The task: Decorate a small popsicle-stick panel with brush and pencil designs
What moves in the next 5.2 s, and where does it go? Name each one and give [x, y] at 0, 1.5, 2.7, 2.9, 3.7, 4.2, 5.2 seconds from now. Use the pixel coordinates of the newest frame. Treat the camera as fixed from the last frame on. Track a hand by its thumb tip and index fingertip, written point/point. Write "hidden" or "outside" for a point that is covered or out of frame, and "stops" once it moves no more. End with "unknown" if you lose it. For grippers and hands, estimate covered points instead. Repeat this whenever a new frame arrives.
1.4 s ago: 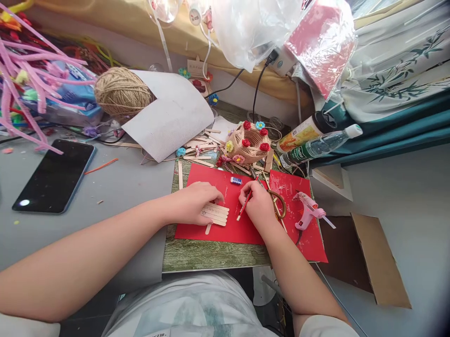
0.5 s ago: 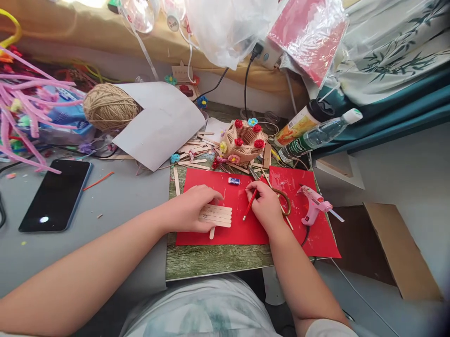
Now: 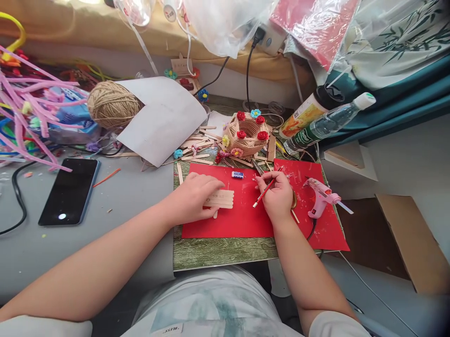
popsicle-stick panel: [220, 199] [198, 190] [201, 186] [202, 186] [202, 186] [201, 186] [209, 186]
red pencil with eraser tip: [264, 192] [278, 206] [239, 186] [239, 188] [237, 187] [234, 188] [251, 184]
left hand: [215, 207]/[223, 190] [198, 199]/[208, 181] [200, 192]/[207, 179] [201, 191]/[207, 179] [202, 191]/[205, 181] [203, 190]/[207, 180] [201, 194]/[208, 176]
right hand: [258, 178]/[264, 179] [261, 183]/[247, 182] [218, 176]/[215, 182] [213, 181]/[215, 183] [213, 180]/[214, 184] [212, 180]/[214, 187] [229, 174]/[231, 175]

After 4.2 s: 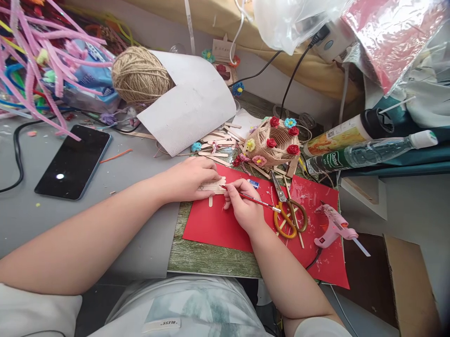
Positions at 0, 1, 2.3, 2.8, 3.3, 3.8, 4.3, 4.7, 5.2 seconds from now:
red pencil with eraser tip: [252, 199] [271, 200] [264, 194] [263, 193] stops
right hand: [230, 185]/[228, 192] [250, 183]/[250, 183] [235, 183]/[238, 187] [241, 179]/[238, 187] [235, 183]/[238, 189] [239, 180]/[234, 187] stops

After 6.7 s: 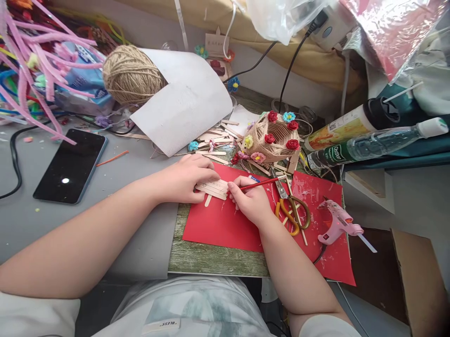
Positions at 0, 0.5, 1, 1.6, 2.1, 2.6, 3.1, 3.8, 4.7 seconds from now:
popsicle-stick panel: [213, 188] [213, 188] [213, 189] [217, 183] [215, 179] [216, 179] [216, 179] [215, 183] [214, 184]
red pencil with eraser tip: [258, 184] [258, 184] [257, 185] [268, 185] [254, 195] [252, 194] [251, 195] [265, 184] [256, 184]
left hand: [202, 191]/[219, 182] [201, 191]/[218, 183] [200, 191]/[218, 182] [208, 191]/[217, 179] [216, 189]/[214, 174] [215, 189]/[212, 176] [215, 188]/[213, 176] [205, 190]/[220, 177] [205, 190]/[221, 179]
right hand: [229, 182]/[232, 194] [231, 180]/[232, 191] [230, 181]/[233, 193] [240, 177]/[238, 185] [234, 182]/[232, 183] [231, 183]/[229, 183] [230, 183]/[229, 182] [239, 179]/[237, 182] [229, 178]/[230, 185]

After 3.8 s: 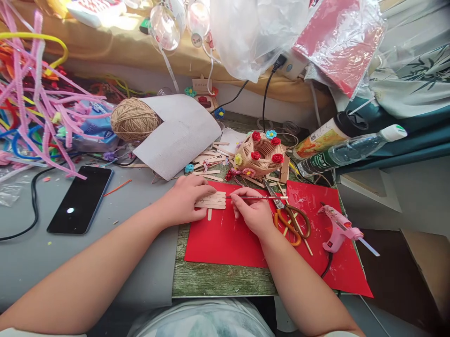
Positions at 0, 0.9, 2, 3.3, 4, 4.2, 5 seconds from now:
red pencil with eraser tip: [257, 198] [248, 198] stops
right hand: [233, 195]/[232, 198] [223, 195]/[226, 201] stops

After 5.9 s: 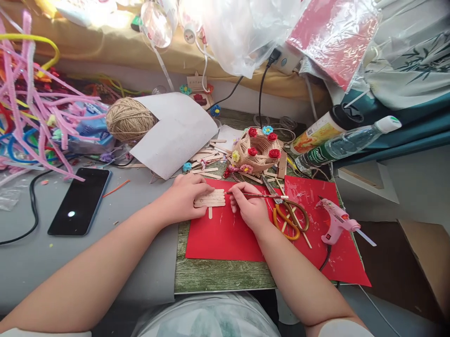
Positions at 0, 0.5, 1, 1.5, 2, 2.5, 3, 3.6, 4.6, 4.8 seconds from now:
red pencil with eraser tip: [256, 196] [254, 202] [253, 202] [252, 202] [252, 201] [252, 201] [258, 200] [243, 222] stops
left hand: [203, 206]/[215, 193] [212, 205]/[213, 195] stops
right hand: [234, 187]/[232, 193] [230, 194]/[231, 202] [231, 193]/[232, 202] [230, 193]/[231, 202] [229, 193]/[231, 203] [228, 194]/[230, 204] [236, 191]/[234, 195] [227, 209]/[225, 209] stops

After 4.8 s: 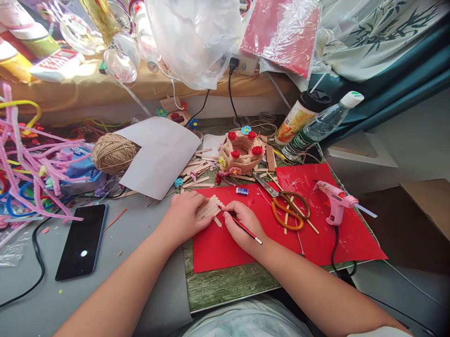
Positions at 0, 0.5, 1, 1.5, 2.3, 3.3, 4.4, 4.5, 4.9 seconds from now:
popsicle-stick panel: [210, 209] [209, 209] [210, 211] [213, 218] [212, 219] [211, 218] [219, 201] [220, 202] [217, 208]
red pencil with eraser tip: [241, 226] [243, 224] [259, 223] [247, 207] [245, 206] [270, 213] [258, 214] [256, 218] [257, 218]
left hand: [212, 215]/[208, 206] [211, 215]/[208, 205] [209, 217]/[213, 204] [203, 224]/[220, 210] [203, 223]/[218, 210] [204, 225]/[217, 205] [205, 199]/[202, 191] [205, 198]/[202, 192] [206, 201]/[206, 202]
right hand: [225, 213]/[223, 214] [227, 211]/[224, 212] [235, 207]/[234, 207] [221, 213]/[227, 218] [221, 210]/[229, 218] [245, 197]/[240, 201] [231, 207]/[237, 199] [229, 210]/[235, 203] [231, 207]/[231, 202]

